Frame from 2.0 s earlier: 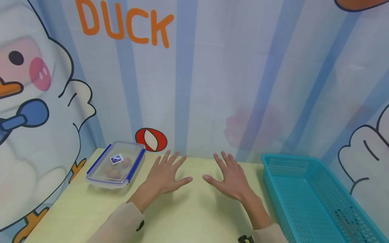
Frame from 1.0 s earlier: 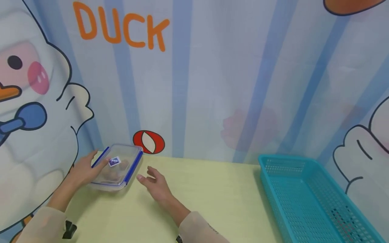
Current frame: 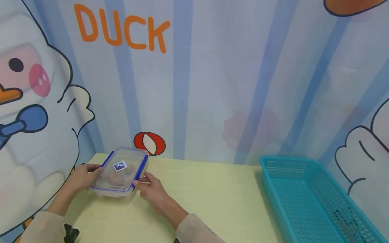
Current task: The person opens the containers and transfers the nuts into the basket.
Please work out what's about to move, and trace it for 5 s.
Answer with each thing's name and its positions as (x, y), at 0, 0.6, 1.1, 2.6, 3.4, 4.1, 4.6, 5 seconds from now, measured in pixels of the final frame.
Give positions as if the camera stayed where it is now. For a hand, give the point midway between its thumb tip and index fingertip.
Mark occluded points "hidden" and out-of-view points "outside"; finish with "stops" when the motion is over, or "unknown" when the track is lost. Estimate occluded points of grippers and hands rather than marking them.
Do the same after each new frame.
clear plastic container with blue latches: (120, 176) (140, 178) (168, 179) (207, 192) stops
clear lid with blue trim: (120, 169) (140, 172) (168, 171) (207, 186) stops
left hand: (108, 164) (129, 165) (155, 166) (190, 173) (191, 174) (191, 174) (191, 173) (188, 172)
right hand: (143, 172) (161, 170) (187, 169) (225, 177) (220, 174) (225, 175) (219, 178) (219, 179)

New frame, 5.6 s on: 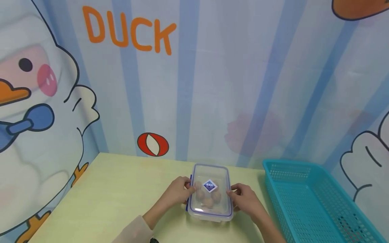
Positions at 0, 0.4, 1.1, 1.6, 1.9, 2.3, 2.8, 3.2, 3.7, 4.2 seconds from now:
clear lid with blue trim: (210, 189) (211, 188) (210, 182) (191, 174) (185, 174) (178, 165) (169, 154) (160, 166) (152, 175) (145, 187)
left hand: (194, 181) (194, 181) (193, 173) (176, 167) (169, 166) (164, 158) (151, 147) (146, 151) (138, 165) (131, 176)
right hand: (225, 185) (225, 185) (226, 179) (209, 173) (202, 172) (198, 165) (190, 158) (185, 165) (176, 172) (167, 184)

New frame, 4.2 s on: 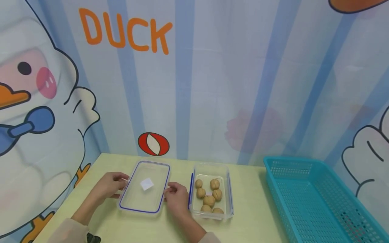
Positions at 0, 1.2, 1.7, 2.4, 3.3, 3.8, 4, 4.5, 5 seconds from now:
walnut: (209, 200) (209, 200) (209, 200) (209, 200) (208, 200) (209, 198) (215, 196) (254, 190) (285, 195)
left hand: (132, 176) (133, 178) (169, 166) (192, 172) (196, 174) stops
right hand: (168, 183) (163, 185) (194, 172) (217, 175) (207, 193) (209, 193) (213, 192) (248, 186) (277, 191)

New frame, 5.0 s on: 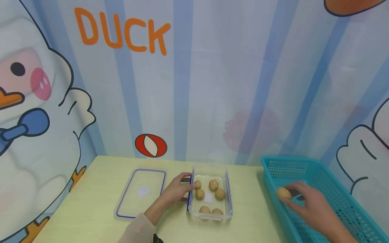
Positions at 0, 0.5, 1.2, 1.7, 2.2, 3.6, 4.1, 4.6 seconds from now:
walnut: (283, 194) (288, 200) (280, 195) (284, 199) (302, 196) stops
right hand: (274, 190) (278, 195) (271, 189) (274, 191) (267, 184) (196, 186) stops

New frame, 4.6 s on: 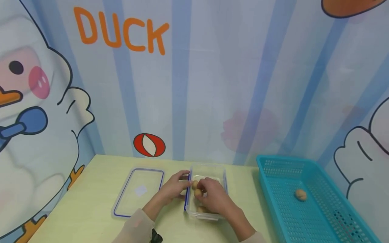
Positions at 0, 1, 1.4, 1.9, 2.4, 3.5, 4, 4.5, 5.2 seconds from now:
walnut: (198, 193) (264, 186) (279, 190) (278, 194) hidden (290, 192) stops
right hand: (196, 187) (255, 182) (269, 185) (268, 189) (267, 187) (195, 176) (193, 180) (193, 182) (196, 181)

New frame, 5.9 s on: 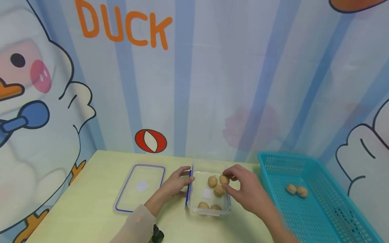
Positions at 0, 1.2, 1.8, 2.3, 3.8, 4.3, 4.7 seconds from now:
walnut: (224, 180) (280, 187) (278, 190) (278, 191) (295, 198) stops
right hand: (219, 176) (270, 181) (267, 184) (267, 185) (206, 173) (208, 175) (207, 179)

